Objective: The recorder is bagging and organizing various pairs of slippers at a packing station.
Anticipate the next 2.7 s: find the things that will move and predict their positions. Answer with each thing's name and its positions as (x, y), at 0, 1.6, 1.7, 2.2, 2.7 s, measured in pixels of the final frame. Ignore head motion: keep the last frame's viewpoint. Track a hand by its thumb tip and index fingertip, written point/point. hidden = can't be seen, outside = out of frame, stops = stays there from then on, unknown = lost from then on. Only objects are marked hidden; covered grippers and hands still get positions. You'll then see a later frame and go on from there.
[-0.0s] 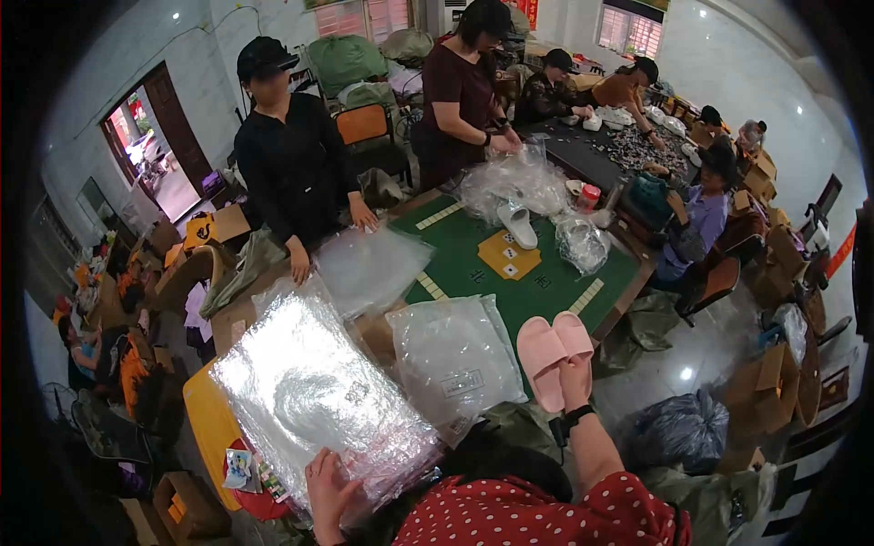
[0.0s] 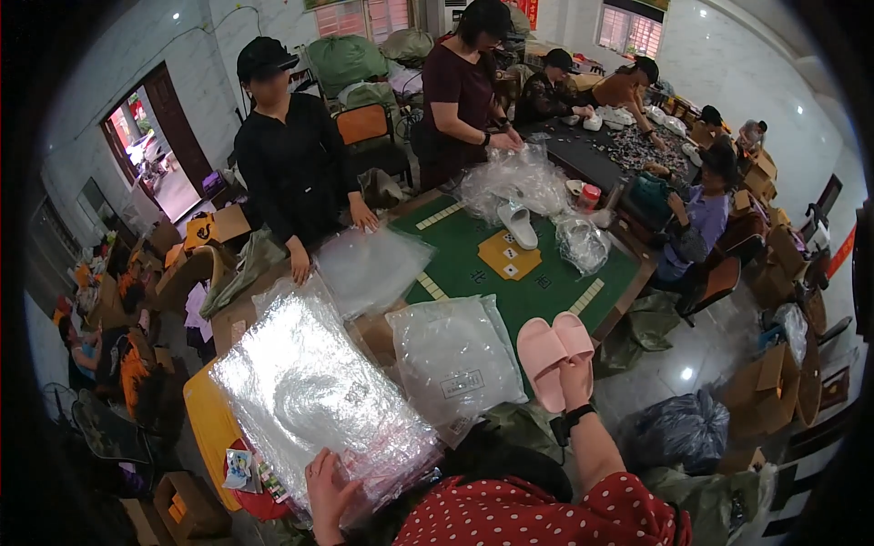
pair of pink slippers: (554, 355) (442, 375) (441, 381) (367, 299) (411, 389)
left hand: (358, 486)/(335, 459) (356, 480)/(341, 453) (357, 481)/(341, 454) (360, 477)/(348, 452) (343, 467)/(342, 455)
right hand: (561, 361)/(565, 360) (462, 378)/(465, 373) (462, 381)/(463, 375) (392, 305)/(393, 292) (436, 395)/(432, 377)

